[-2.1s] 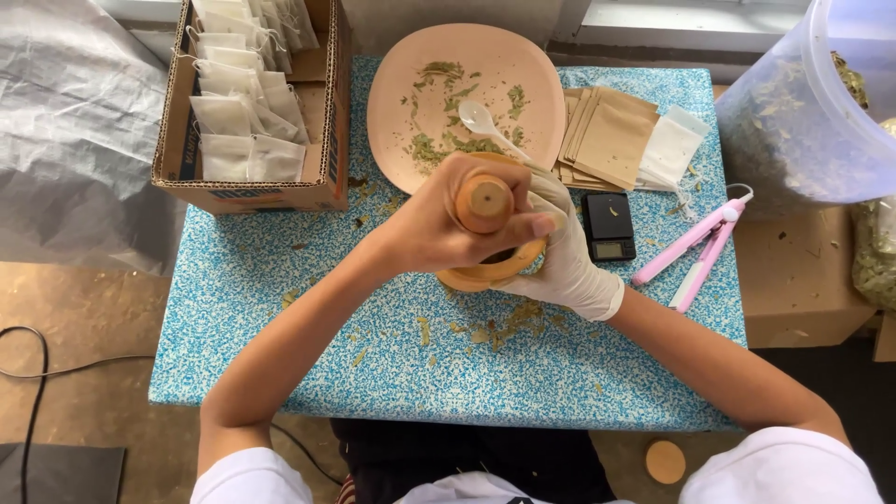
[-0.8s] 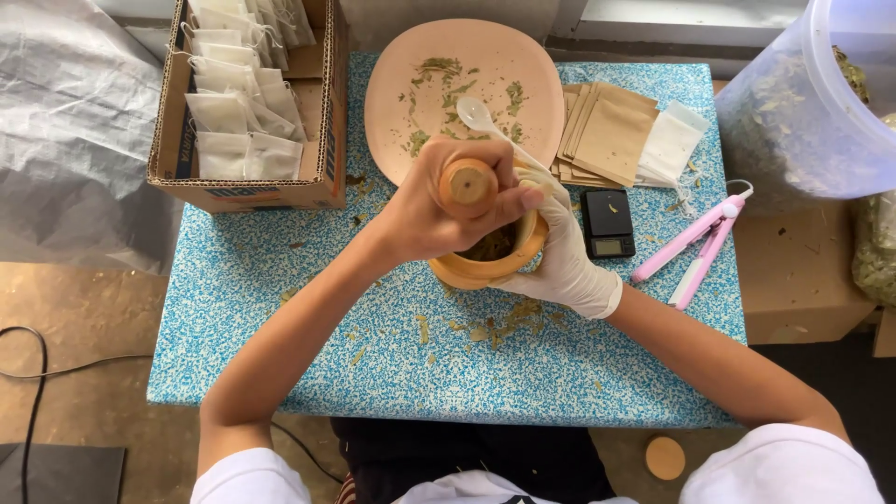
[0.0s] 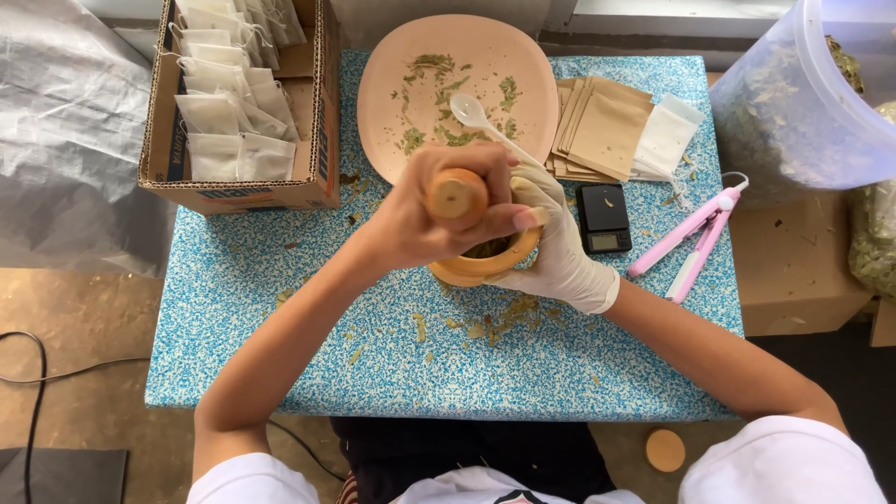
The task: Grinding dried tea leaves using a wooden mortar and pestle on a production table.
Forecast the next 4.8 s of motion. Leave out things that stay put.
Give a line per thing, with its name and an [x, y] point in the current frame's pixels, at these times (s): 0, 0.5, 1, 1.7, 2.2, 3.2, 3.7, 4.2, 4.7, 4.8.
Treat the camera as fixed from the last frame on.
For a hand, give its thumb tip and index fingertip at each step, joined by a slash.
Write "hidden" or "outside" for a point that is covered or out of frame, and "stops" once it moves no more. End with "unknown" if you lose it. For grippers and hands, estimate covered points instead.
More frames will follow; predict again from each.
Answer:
wooden pestle: [456, 200] [473, 204] [474, 206] [463, 191] [457, 195] [434, 173] [474, 190] [454, 177] [461, 191] [447, 179]
left hand: [535, 216]/[497, 223] [547, 224]/[504, 226] [541, 229]/[504, 237] [523, 203]/[485, 215] [534, 205]/[491, 213] [519, 164]/[477, 190] [539, 194]/[498, 215] [529, 184]/[493, 196] [533, 201]/[504, 216] [525, 179]/[491, 199]
right hand: [472, 282]/[495, 183] [464, 280]/[482, 194] [470, 276]/[502, 182] [473, 276]/[506, 174] [471, 283]/[506, 174] [476, 280]/[513, 176] [466, 273]/[505, 170] [475, 275]/[513, 173] [475, 275]/[507, 175] [461, 279]/[501, 165]

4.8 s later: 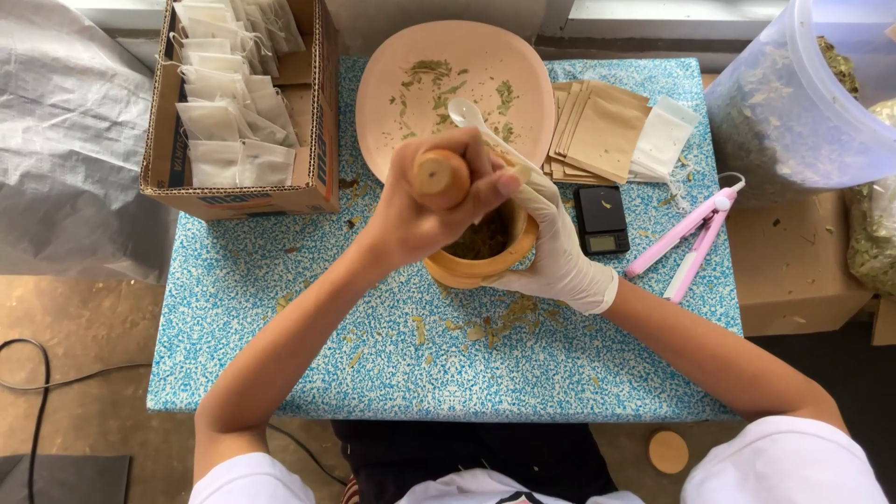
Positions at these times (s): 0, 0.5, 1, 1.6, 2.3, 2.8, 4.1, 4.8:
wooden pestle: [441, 182] [483, 213] [459, 180] [469, 175] [462, 181] [445, 225] [467, 194] [478, 181]
wooden mortar: [479, 231] [475, 222] [478, 229] [476, 228] [469, 256] [472, 233] [471, 240] [457, 247]
left hand: [518, 181]/[485, 201] [535, 229]/[497, 241] [528, 177]/[487, 194] [528, 184]/[494, 203] [521, 187]/[483, 208] [527, 221]/[479, 239] [528, 203]/[491, 214] [526, 227]/[529, 80]
right hand: [458, 281]/[496, 168] [467, 279]/[498, 176] [474, 276]/[507, 180] [474, 272]/[507, 185] [476, 311]/[505, 241] [468, 281]/[500, 217] [473, 282]/[503, 227] [450, 239]/[456, 152]

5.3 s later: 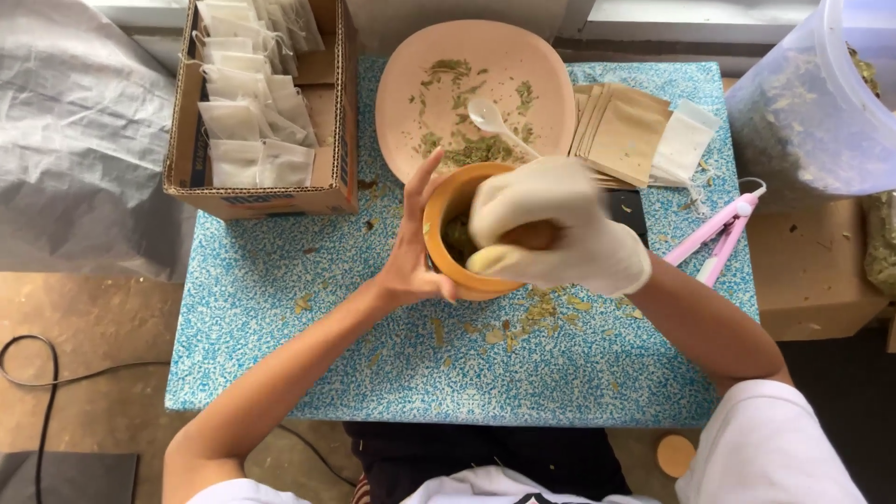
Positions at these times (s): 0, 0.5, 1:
left hand: [455, 310]/[434, 146] [496, 311]/[447, 168] [498, 312]/[452, 173]
right hand: [450, 273]/[486, 257] [495, 299]/[506, 276] [459, 233]/[476, 214]

